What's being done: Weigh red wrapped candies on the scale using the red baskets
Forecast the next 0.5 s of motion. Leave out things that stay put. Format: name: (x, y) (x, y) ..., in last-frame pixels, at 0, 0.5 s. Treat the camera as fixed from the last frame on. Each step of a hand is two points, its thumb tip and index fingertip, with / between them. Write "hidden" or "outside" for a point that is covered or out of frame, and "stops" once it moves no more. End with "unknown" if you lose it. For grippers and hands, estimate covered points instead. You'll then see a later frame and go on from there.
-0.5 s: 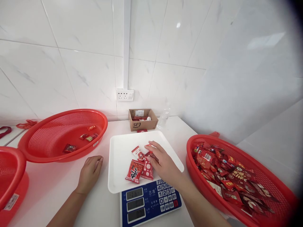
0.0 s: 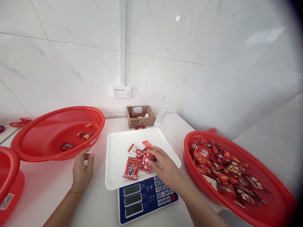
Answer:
left hand: (92, 155)/(91, 150) (146, 176)/(146, 150)
right hand: (151, 161)/(146, 151) (158, 167)/(152, 155)

